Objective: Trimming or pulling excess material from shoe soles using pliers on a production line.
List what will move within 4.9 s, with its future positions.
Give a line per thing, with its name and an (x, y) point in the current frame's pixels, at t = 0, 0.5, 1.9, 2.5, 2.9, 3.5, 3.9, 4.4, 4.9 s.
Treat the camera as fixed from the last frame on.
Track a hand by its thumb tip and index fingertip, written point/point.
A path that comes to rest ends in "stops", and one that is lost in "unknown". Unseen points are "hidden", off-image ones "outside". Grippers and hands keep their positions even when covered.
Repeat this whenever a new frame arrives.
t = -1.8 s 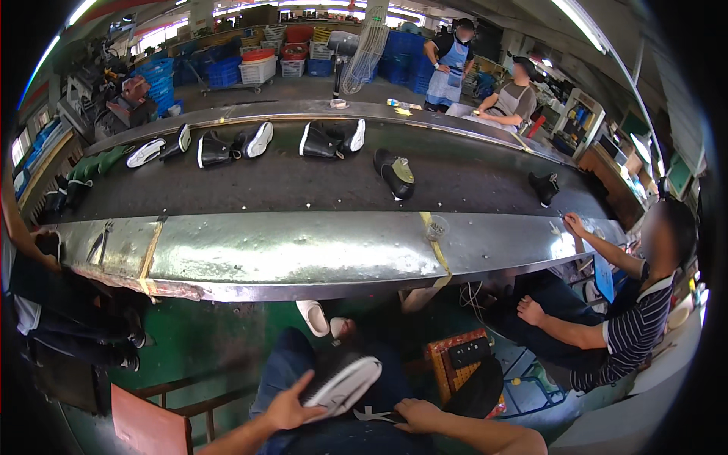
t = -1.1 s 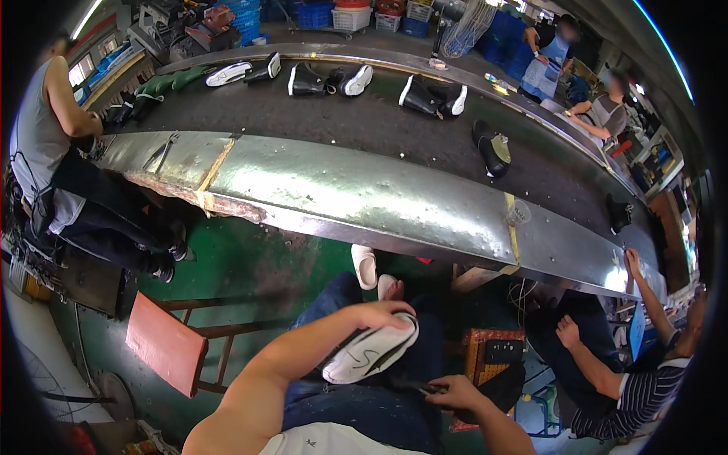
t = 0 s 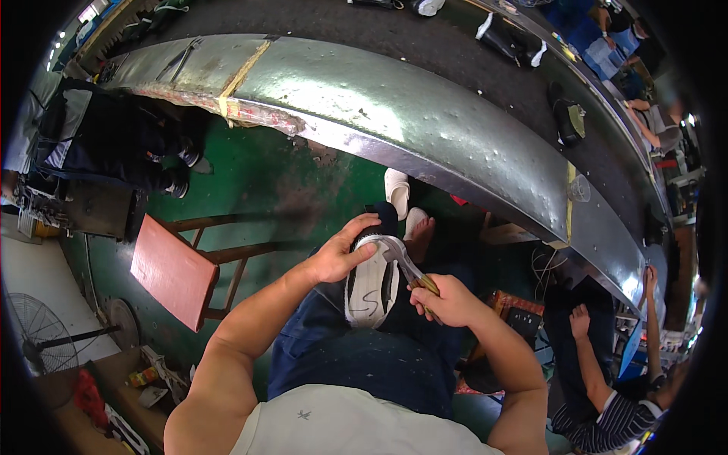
black boot with white sole: (371, 282) (375, 286) (375, 282) (413, 292) (423, 291) (419, 296) (413, 291) (415, 293) (417, 296)
metal lasting pliers: (412, 272) (404, 284) (401, 270) (436, 313) (454, 320) (435, 307) (416, 318) (435, 295) (452, 284)
left hand: (372, 248)/(378, 222) (375, 260)/(385, 230) (373, 263)/(369, 218) (383, 305)/(395, 272) (420, 313)/(402, 273) (406, 321)/(393, 277) (392, 273)/(391, 274) (403, 284)/(396, 270) (411, 298)/(419, 271)
right hand: (414, 295)/(413, 300) (409, 307)/(411, 300) (402, 291)/(406, 288) (417, 316)/(419, 303) (448, 348)/(450, 338) (444, 329)/(455, 324) (410, 336)/(418, 328) (442, 316)/(448, 298) (454, 303)/(455, 311)

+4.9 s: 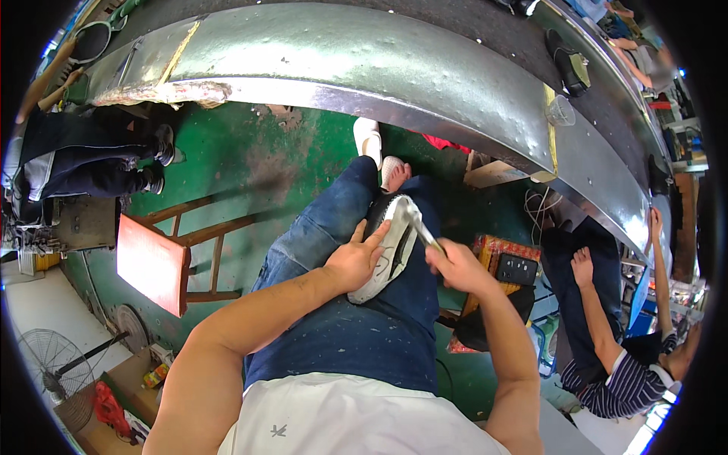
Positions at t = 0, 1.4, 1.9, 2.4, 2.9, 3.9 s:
black boot with white sole: (386, 248) (390, 229) (389, 247) (402, 248) (405, 251) (398, 240)
metal lasting pliers: (423, 231) (436, 274) (443, 280) (425, 267) (430, 257) (419, 261)
left hand: (378, 251)/(384, 220) (356, 263)/(373, 209) (423, 208)/(409, 196) (387, 223)/(395, 221) (385, 233)/(388, 222) (387, 264)/(382, 221)
right hand: (427, 253)/(432, 262) (441, 282)/(423, 288) (433, 298)/(431, 297) (431, 292)/(434, 264) (446, 283)/(449, 277) (432, 269)/(434, 262)

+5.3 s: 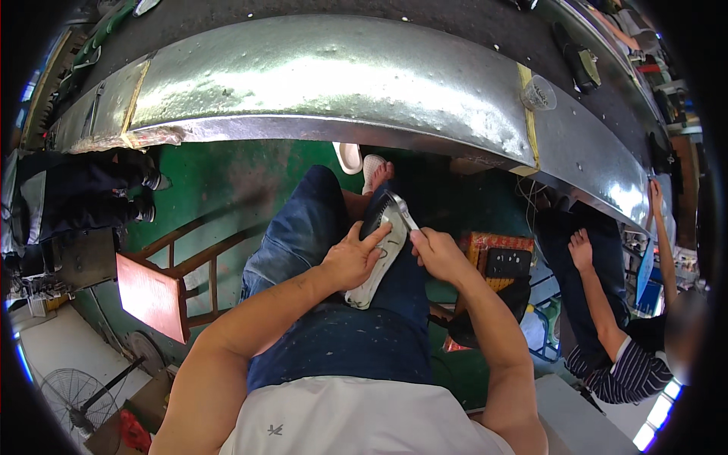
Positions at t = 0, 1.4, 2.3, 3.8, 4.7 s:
black boot with white sole: (379, 250) (376, 248) (380, 249) (391, 164) (409, 125)
metal lasting pliers: (407, 218) (385, 280) (392, 292) (406, 276) (417, 273)
left hand: (378, 252)/(388, 224) (382, 252)/(372, 216) (380, 257)/(362, 214) (302, 134)/(367, 128) (346, 129)/(384, 132)
right hand: (412, 232)/(416, 248) (394, 304)/(398, 283) (399, 312)/(406, 307) (400, 307)/(410, 301) (376, 207)/(400, 145)

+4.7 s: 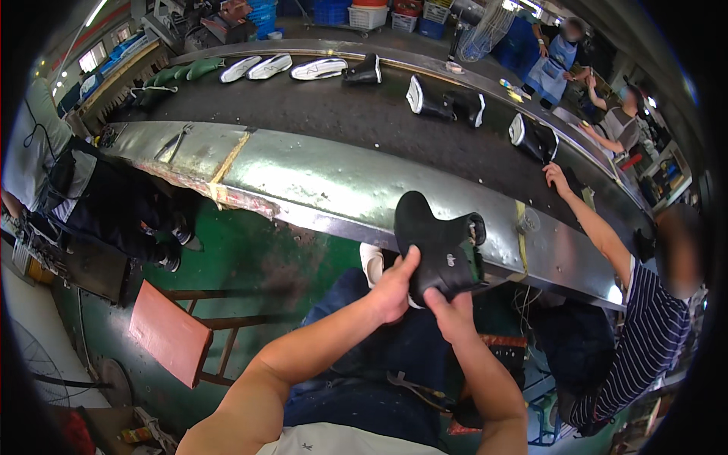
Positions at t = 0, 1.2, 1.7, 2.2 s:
black boot with white sole: (438, 250) (497, 159) stops
metal lasting pliers: (421, 391) (421, 391) (401, 382) (400, 375)
left hand: (411, 245)/(429, 252) (373, 204)/(360, 185) (351, 294)/(354, 281) (303, 302)/(291, 306)
right hand: (425, 296)/(441, 260) (465, 189)/(492, 175) (423, 375)/(436, 366) (413, 400)/(420, 385)

